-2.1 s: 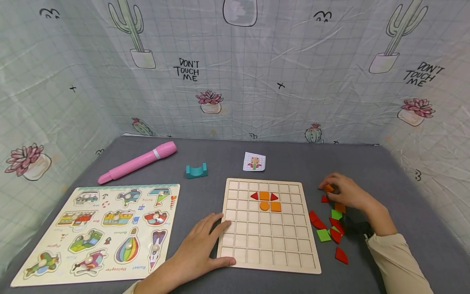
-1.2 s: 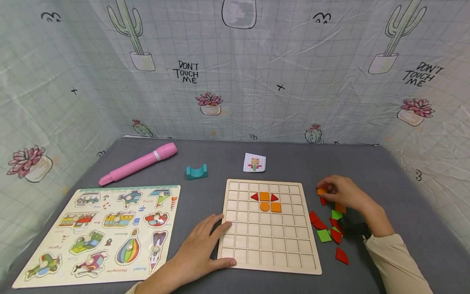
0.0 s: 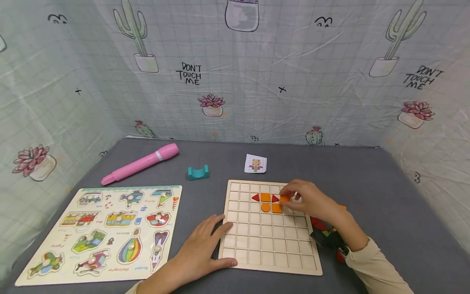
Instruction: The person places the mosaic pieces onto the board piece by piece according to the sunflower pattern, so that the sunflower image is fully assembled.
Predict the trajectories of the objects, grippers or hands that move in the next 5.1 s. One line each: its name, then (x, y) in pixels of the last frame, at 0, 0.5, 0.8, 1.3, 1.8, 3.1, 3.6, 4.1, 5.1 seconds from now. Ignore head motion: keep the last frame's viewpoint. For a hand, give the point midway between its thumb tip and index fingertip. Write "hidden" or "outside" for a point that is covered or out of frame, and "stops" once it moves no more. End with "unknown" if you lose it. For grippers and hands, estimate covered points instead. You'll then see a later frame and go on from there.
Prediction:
orange square tile: (284, 199) (260, 205) (255, 206) stops
orange square tile: (343, 209) (343, 209) (343, 209) (343, 209) (343, 209) (343, 209) (343, 209) (340, 209) (323, 203)
right hand: (281, 201) (256, 207) (251, 210) (251, 211) (253, 211) (305, 202) (323, 203) (337, 211) (320, 207)

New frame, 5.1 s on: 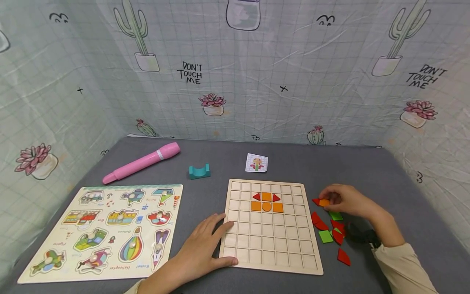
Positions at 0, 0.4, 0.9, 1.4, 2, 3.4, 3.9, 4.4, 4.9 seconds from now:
orange square tile: (324, 203) (322, 201) (306, 205) (287, 211) (270, 220) stops
right hand: (321, 206) (319, 203) (303, 208) (281, 214) (270, 224) (269, 218) (294, 205) (311, 202) (312, 203)

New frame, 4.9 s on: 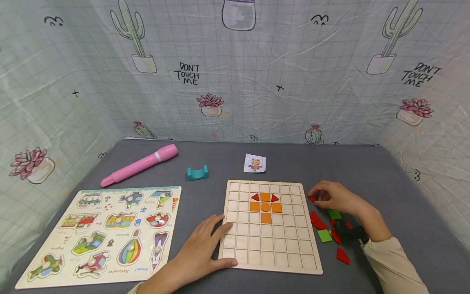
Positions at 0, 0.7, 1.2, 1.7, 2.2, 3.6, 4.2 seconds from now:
red triangle tile: (313, 198) (305, 198) (290, 209) (280, 217) stops
right hand: (311, 203) (303, 201) (288, 213) (277, 222) (276, 221) (306, 204) (325, 212)

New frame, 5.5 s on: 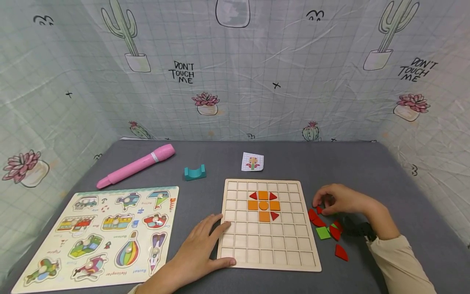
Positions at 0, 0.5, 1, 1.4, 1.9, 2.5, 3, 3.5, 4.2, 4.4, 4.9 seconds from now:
red triangle tile: (319, 210) (315, 206) (313, 206) (311, 203) (303, 203) (272, 206) (256, 214) stops
right hand: (317, 211) (312, 209) (311, 209) (309, 207) (300, 206) (269, 210) (254, 218) (250, 218) (252, 215) (258, 213) (281, 211)

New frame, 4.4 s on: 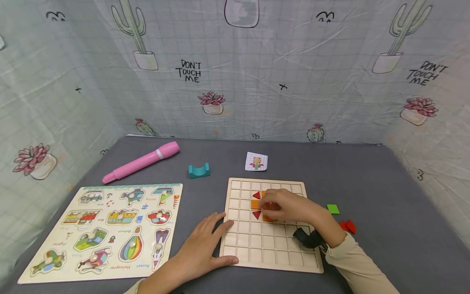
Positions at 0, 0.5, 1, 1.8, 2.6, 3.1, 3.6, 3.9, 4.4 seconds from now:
green square tile: (333, 209) hidden hidden (331, 208) (322, 205) (310, 209) (290, 217) (281, 222) (272, 230)
right hand: (261, 213) (285, 212) (308, 207) (325, 212) (317, 208) (303, 213) (286, 223) (278, 228) (270, 236)

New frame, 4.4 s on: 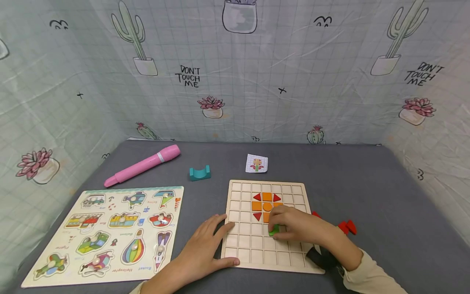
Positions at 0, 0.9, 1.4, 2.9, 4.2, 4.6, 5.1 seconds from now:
red quarter-circle tile: (315, 215) (315, 215) hidden (316, 217) (300, 221) (290, 229) (283, 231)
right hand: (271, 237) (269, 236) (288, 230) (315, 219) (298, 225) (288, 233) (282, 237)

